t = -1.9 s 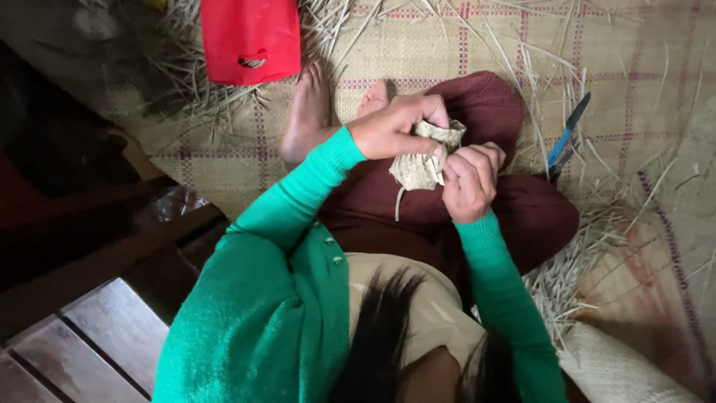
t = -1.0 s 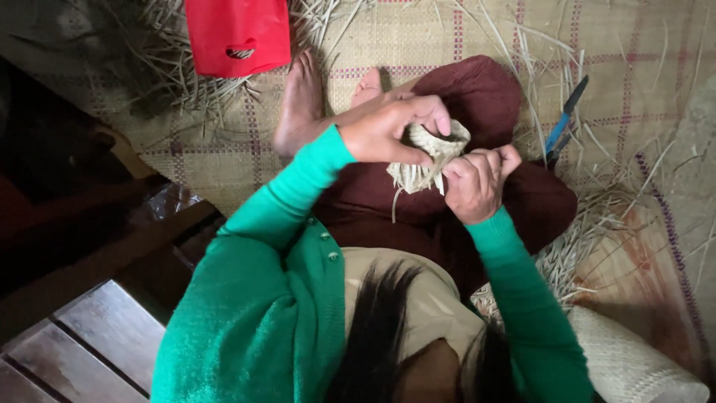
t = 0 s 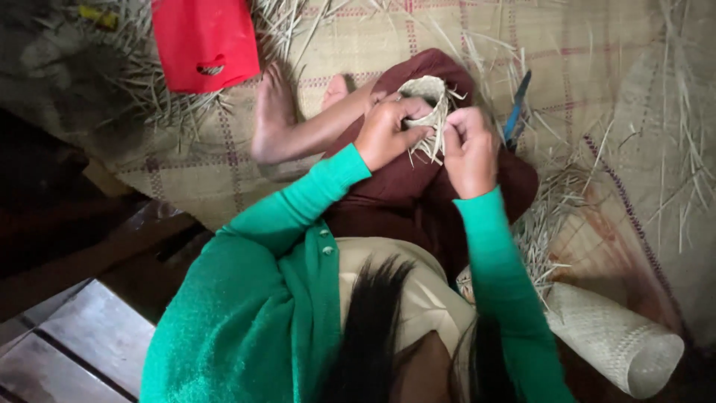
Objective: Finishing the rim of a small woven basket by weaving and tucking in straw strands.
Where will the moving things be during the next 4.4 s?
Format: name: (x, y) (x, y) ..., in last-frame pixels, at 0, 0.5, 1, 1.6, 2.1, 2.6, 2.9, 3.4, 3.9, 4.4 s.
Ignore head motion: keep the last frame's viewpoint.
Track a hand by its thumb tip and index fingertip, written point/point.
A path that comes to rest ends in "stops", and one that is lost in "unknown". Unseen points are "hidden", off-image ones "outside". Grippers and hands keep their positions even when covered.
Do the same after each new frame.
small woven straw basket: (427, 114) (426, 122) (423, 120) (439, 106) (465, 59) (458, 70) (465, 67) (461, 89) (449, 76) (453, 73)
left hand: (432, 133)/(430, 118) (426, 122)/(417, 137) (420, 137)/(411, 140) (455, 133)/(441, 131) (489, 106)/(470, 109) (485, 106)/(474, 108) (485, 106)/(476, 105) (472, 60)/(460, 85) (461, 78)/(454, 76) (454, 92)/(447, 79)
right hand: (447, 126)/(448, 122) (440, 134)/(441, 131) (433, 142)/(434, 141) (461, 132)/(462, 126) (482, 110)/(482, 97) (471, 115)/(473, 93) (483, 108)/(467, 102) (480, 96)/(489, 94) (463, 76)/(463, 85) (458, 81)/(467, 85)

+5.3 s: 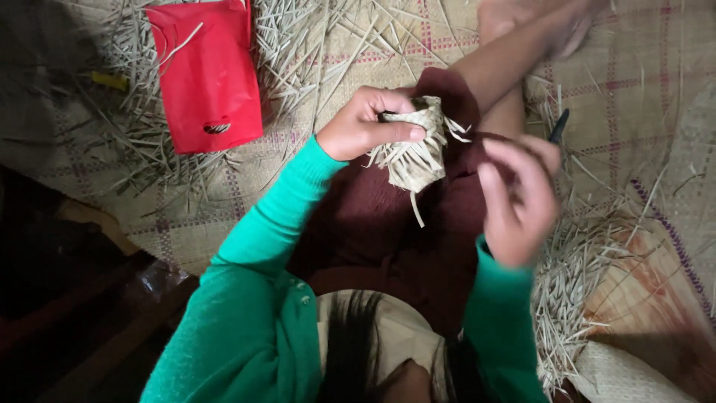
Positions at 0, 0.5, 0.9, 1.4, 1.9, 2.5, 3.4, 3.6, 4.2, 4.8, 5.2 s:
small woven straw basket: (415, 146) (419, 147) (394, 164) (392, 148) (400, 151) (402, 148) (397, 149) (397, 150) (404, 151) (411, 132) (405, 144)
left hand: (425, 139)/(419, 141) (428, 130)/(416, 139) (414, 129)/(422, 137) (426, 140)/(405, 142) (428, 143)/(405, 149) (419, 158)/(413, 142) (412, 149)/(406, 144) (405, 154)/(406, 143) (408, 150)/(410, 146) (420, 127)/(421, 123) (416, 138)/(415, 130)
right hand: (477, 173)/(477, 162) (484, 369)/(483, 378) (413, 160)/(423, 153) (404, 152)/(408, 148) (414, 160)/(413, 158) (409, 167)/(420, 159) (410, 157)/(413, 158) (404, 162)/(419, 164) (409, 160)/(417, 161) (442, 150)/(440, 140) (422, 150)/(417, 150)

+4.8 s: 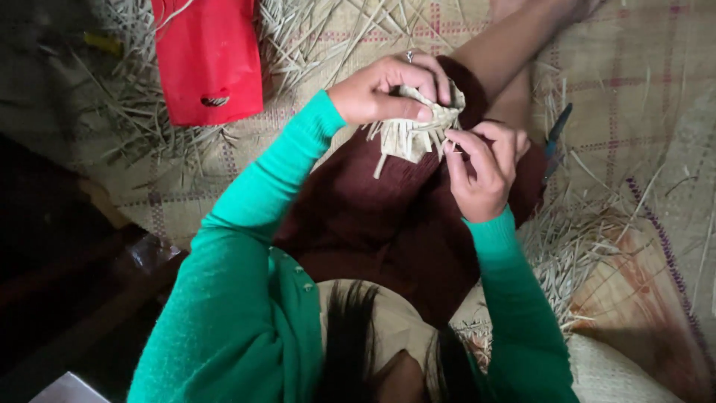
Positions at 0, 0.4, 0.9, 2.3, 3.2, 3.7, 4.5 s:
small woven straw basket: (418, 124) (411, 136) (410, 137) (405, 133) (395, 136) (395, 130) (392, 139)
left hand: (428, 120)/(429, 115) (422, 130)/(422, 123) (419, 140)/(409, 130) (410, 146)/(409, 133) (405, 143)/(385, 139) (399, 140)/(398, 130) (408, 145)/(393, 139)
right hand: (447, 144)/(447, 134) (428, 144)/(423, 142) (425, 150)/(419, 143) (424, 152)/(418, 148) (415, 160)/(410, 152) (416, 142)/(423, 140) (406, 143)/(404, 148)

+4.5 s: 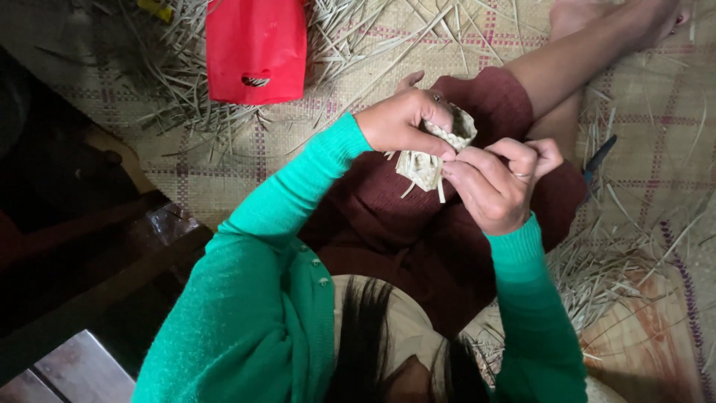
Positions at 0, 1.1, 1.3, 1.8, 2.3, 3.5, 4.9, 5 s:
left hand: (445, 156)/(431, 149) (445, 158)/(450, 150) (443, 158)/(443, 148) (444, 146)/(433, 147) (429, 155)/(442, 147) (433, 166)/(429, 160) (435, 165)/(431, 150) (437, 163)/(431, 151)
right hand: (447, 155)/(445, 160) (474, 157)/(469, 154) (465, 154)/(462, 157) (458, 159)/(457, 151) (460, 154)/(460, 157) (454, 164)/(446, 161) (446, 161)/(451, 160) (445, 163)/(451, 161)

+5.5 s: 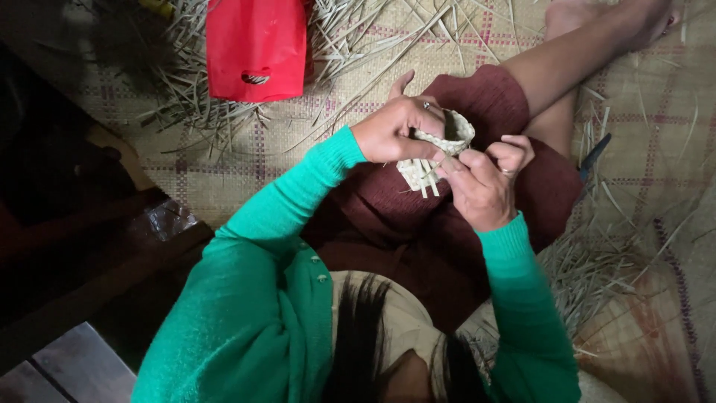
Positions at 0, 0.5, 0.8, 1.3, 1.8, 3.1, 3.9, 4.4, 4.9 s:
small woven straw basket: (434, 149) (449, 148) (450, 145) (449, 143) (441, 142) (443, 144) (440, 142) (439, 145) (454, 136)
left hand: (438, 160)/(432, 156) (443, 161)/(442, 152) (438, 155)/(447, 151) (451, 153)/(457, 145) (445, 141)/(456, 132) (443, 143)/(437, 141) (440, 138)/(440, 138) (449, 146)/(439, 145) (454, 133)/(458, 132)
right hand: (437, 160)/(442, 159) (478, 166)/(478, 163) (486, 176)/(506, 155) (472, 164)/(469, 163) (457, 155)/(456, 153) (449, 166)/(449, 159) (458, 157)/(454, 154) (444, 157)/(445, 156) (488, 171)/(506, 158)

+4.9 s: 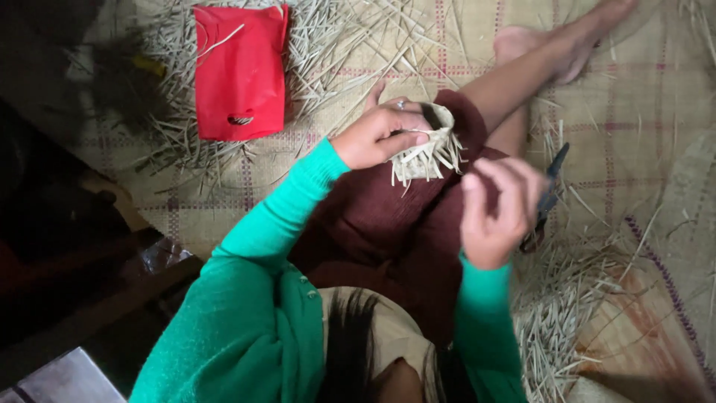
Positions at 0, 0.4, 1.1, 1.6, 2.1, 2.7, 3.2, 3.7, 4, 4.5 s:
left hand: (424, 141)/(428, 141) (416, 139)/(421, 144) (418, 143)/(415, 145) (420, 138)/(414, 143) (419, 129)/(413, 140) (406, 144)/(414, 137) (412, 143)/(417, 144) (417, 143)/(421, 136) (414, 139)/(420, 139) (418, 133)/(418, 135)
right hand: (456, 170)/(469, 157) (418, 154)/(423, 143) (418, 156)/(413, 162) (407, 152)/(403, 163) (403, 157)/(401, 166) (402, 160)/(407, 164) (412, 154)/(417, 154) (420, 160)/(415, 161) (412, 159)/(408, 163) (400, 170)/(398, 168)

